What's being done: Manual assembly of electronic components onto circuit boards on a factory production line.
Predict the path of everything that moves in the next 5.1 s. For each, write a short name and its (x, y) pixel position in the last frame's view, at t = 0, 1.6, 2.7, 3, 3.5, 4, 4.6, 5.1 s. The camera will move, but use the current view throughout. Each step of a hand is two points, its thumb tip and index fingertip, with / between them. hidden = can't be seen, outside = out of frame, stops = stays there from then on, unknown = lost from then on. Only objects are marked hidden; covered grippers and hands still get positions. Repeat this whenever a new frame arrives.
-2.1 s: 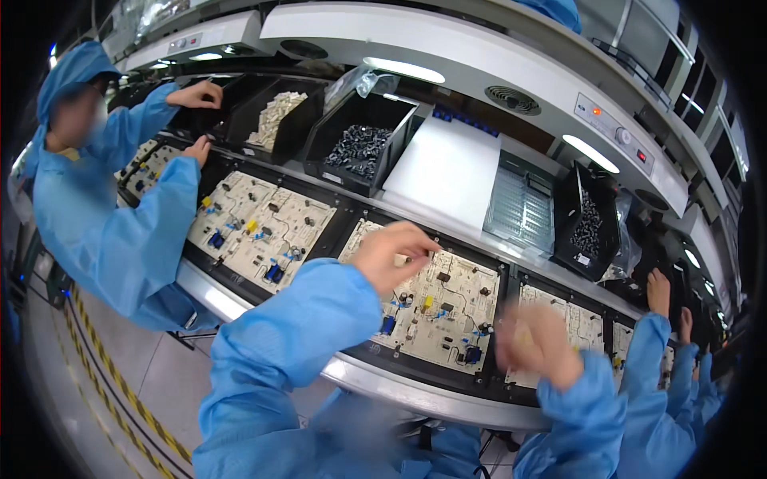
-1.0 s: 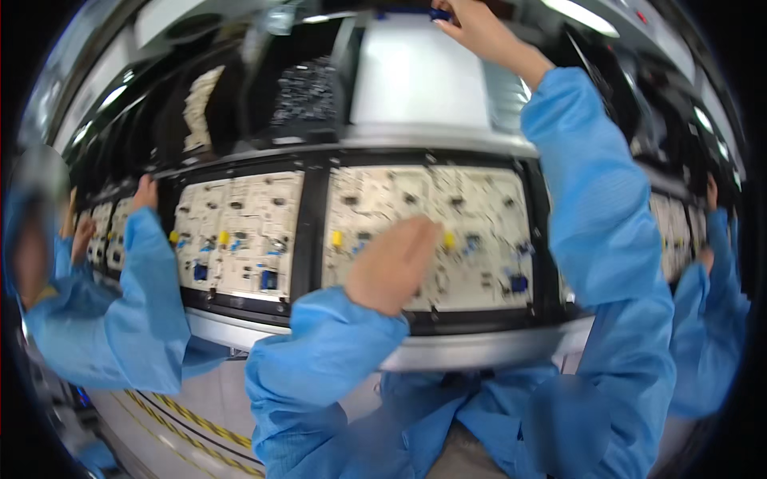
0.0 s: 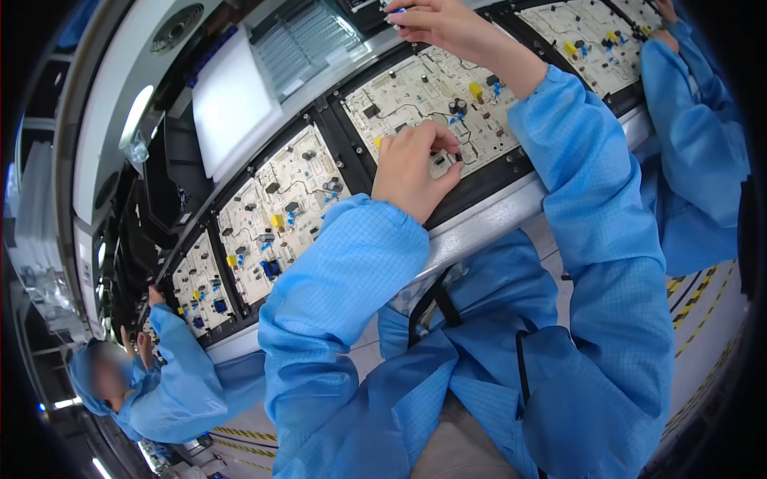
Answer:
blue and black transformer: (394, 12) (404, 15) (393, 53) (404, 56) (476, 88) (479, 134) (470, 140) (469, 142)
left hand: (457, 168)/(451, 148) (448, 162)/(441, 147) (473, 164)/(469, 161) (462, 154)/(459, 153) (166, 161)/(159, 156) (202, 170)/(200, 168) (204, 167)/(200, 168) (201, 160)/(197, 164)
right hand: (394, 15)/(388, 13) (397, 17)/(389, 15) (407, 70)/(382, 43) (415, 70)/(395, 46) (492, 105)/(468, 76) (504, 144)/(475, 120) (493, 149)/(470, 126) (427, 0)/outside

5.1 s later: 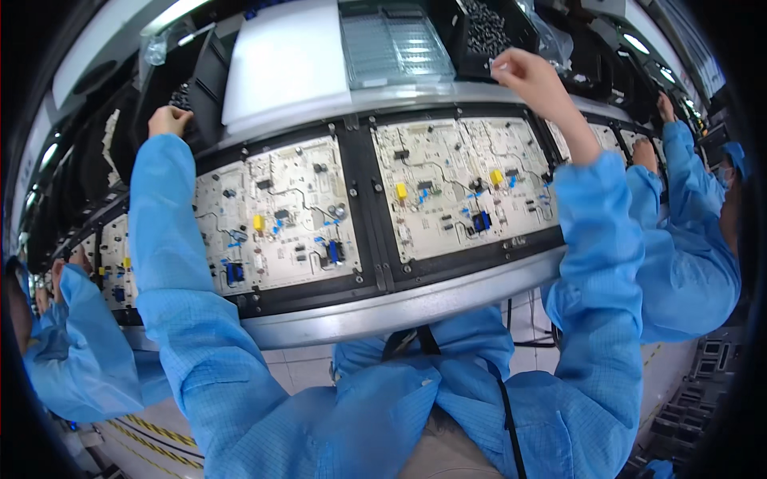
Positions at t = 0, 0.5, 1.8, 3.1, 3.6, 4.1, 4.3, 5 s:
black cylindrical capacitor: hidden (187, 118) (306, 129) (308, 124) (323, 128) (323, 130) (339, 126) (347, 135)
small black capacitor: hidden hidden (485, 155) (450, 138) (446, 143) stops
left hand: (188, 113)/(182, 115) (182, 119)/(183, 116) (299, 131)/(311, 127) (306, 127)/(308, 124) (323, 133)/(323, 125) (319, 134)/(324, 126) (338, 130)/(341, 123) (356, 142)/(354, 127)
right hand: (494, 81)/(495, 72) (477, 43)/(477, 36) (485, 152)/(482, 145) (451, 137)/(451, 130) (449, 141)/(449, 135) (464, 82)/(461, 67) (498, 41)/(498, 35) (500, 51)/(501, 50)

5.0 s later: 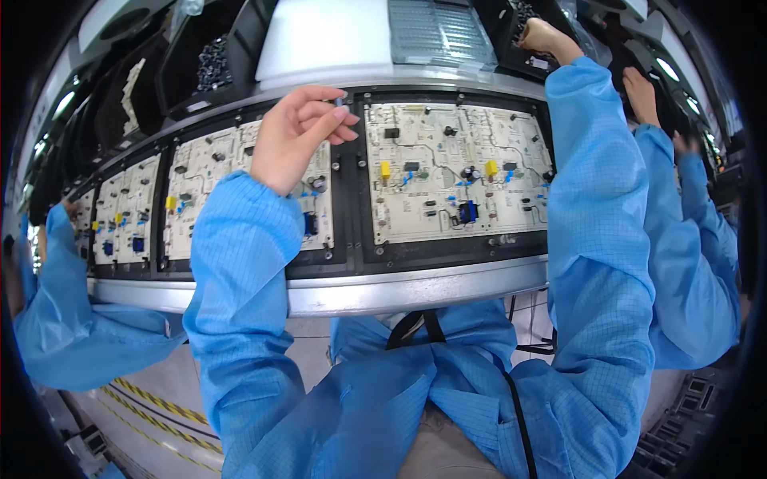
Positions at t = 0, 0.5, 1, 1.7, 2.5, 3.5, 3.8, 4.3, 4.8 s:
black cylindrical capacitor: (339, 102) (472, 153) (537, 211) (540, 212) stops
small black capacitor: hidden (556, 69) (547, 77) (540, 99) (523, 122) hidden hidden hidden hidden
black IC chip: hidden hidden hidden hidden hidden hidden hidden outside (508, 118)
left hand: (344, 108)/(346, 94) (471, 169)/(466, 147) (531, 219)/(533, 208) (532, 218)/(533, 207) (359, 45)/(349, 29) (271, 20)/(245, 9) outside outside outside
right hand: (523, 43)/(524, 42) (560, 69)/(551, 66) (552, 81)/(543, 76) (543, 101)/(540, 95) (530, 129)/(526, 118) (454, 1)/(467, 0) (469, 3)/(473, 0) (485, 1)/(490, 1) (508, 136)/(501, 124)

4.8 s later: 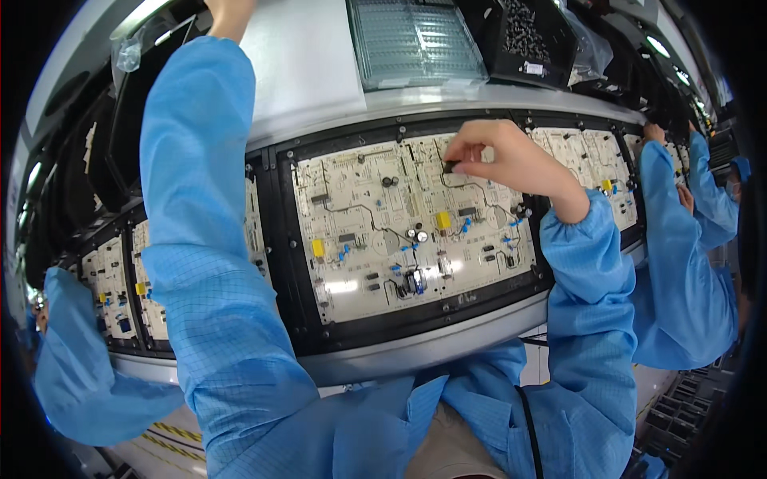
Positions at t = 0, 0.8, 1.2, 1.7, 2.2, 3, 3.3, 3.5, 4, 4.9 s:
blue and black transformer: hidden (324, 153) (343, 176) (349, 178) (368, 198) (408, 208) (420, 225) (429, 225) (507, 261) (502, 239)
black IC chip: (451, 166) (431, 164) (433, 169) (437, 175) stops
small black capacitor: hidden hidden hidden hidden hidden hidden (532, 27) (556, 61) hidden hidden
left hand: outside (316, 156)/(316, 137) (321, 169)/(351, 170) (328, 170)/(361, 155) (388, 214)/(376, 176) (418, 220)/(411, 184) (436, 231)/(419, 212) (453, 237)/(427, 209) (523, 275)/(508, 240) (503, 254)/(500, 229)
right hand: (459, 173)/(450, 159) (434, 160)/(425, 150) (435, 160)/(426, 150) (475, 90)/(468, 73) (504, 39)/(503, 26) (513, 30)/(516, 27) (533, 32)/(532, 25) (558, 64)/(556, 53) (564, 103)/(568, 99) (558, 106)/(560, 101)

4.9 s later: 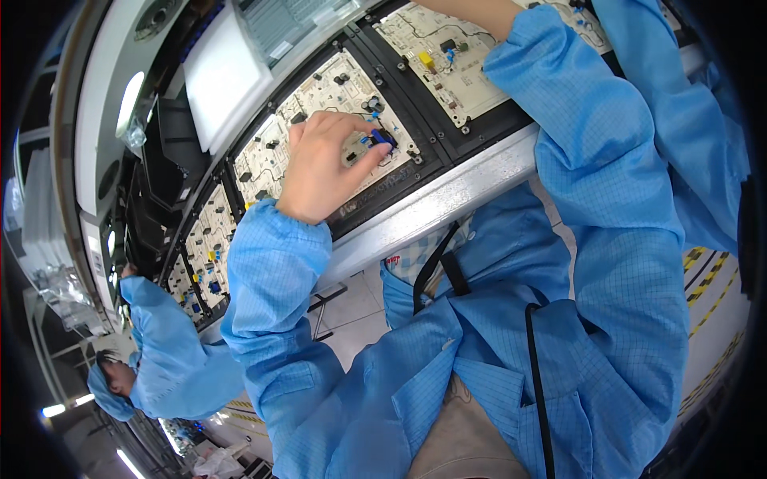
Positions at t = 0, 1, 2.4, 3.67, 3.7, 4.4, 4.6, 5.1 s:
black cylindrical capacitor: hidden hidden hidden (174, 145) (171, 148) (224, 122) (229, 122) (244, 114)
small black capacitor: hidden hidden outside (456, 5) stops
left hand: (384, 155)/(369, 132) (373, 143)/(364, 127) (243, 136)/(234, 122) (162, 153)/(168, 144) (163, 154)/(170, 144) (220, 126)/(233, 115) (229, 120)/(237, 108) (234, 119)/(253, 111)
right hand: outside outside outside (457, 6)/outside (445, 0)/outside outside outside outside

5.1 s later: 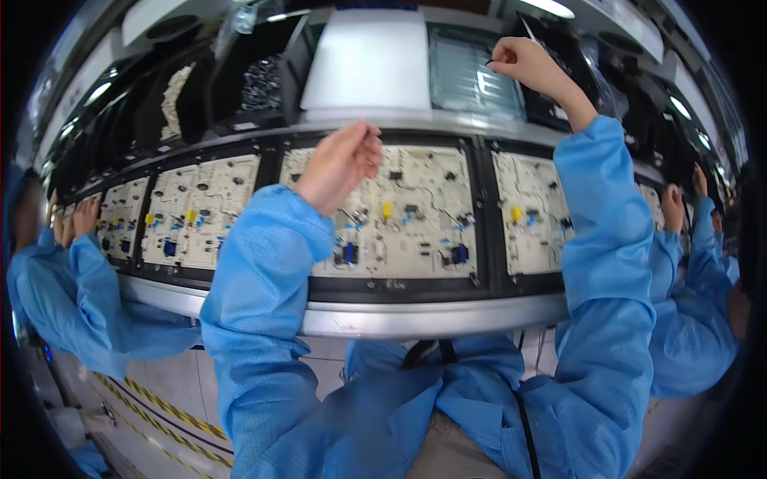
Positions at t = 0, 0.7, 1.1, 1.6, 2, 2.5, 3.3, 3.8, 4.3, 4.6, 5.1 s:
blue and black transformer: (416, 9) (416, 9) (416, 9) (416, 9) (416, 9) (416, 9) (416, 9) (416, 9) (419, 8) (421, 8) (477, 50)
black cylindrical capacitor: (368, 129) (444, 143) (448, 156) (450, 161) (505, 209) (558, 258) stops
black IC chip: (490, 62) (513, 177) (517, 182) stops
left hand: (356, 124)/(375, 134) (435, 144)/(439, 143) (442, 149)/(447, 154) (449, 159)/(460, 158) (498, 218)/(498, 208) (551, 264)/(550, 254) (550, 261)/(547, 253) (530, 174)/(513, 160) (426, 22)/(430, 2) (432, 9)/(432, 0) (504, 65)/(499, 43)
right hand: (491, 67)/(495, 61) (514, 177)/(511, 169) (519, 175)/(518, 163) (552, 87)/(554, 82) (576, 87)/(579, 84) (594, 156)/(595, 152) (596, 161)/(598, 157) (593, 167)/(596, 161) (604, 176)/(608, 169) (604, 174)/(607, 168) (605, 169)/(609, 162)

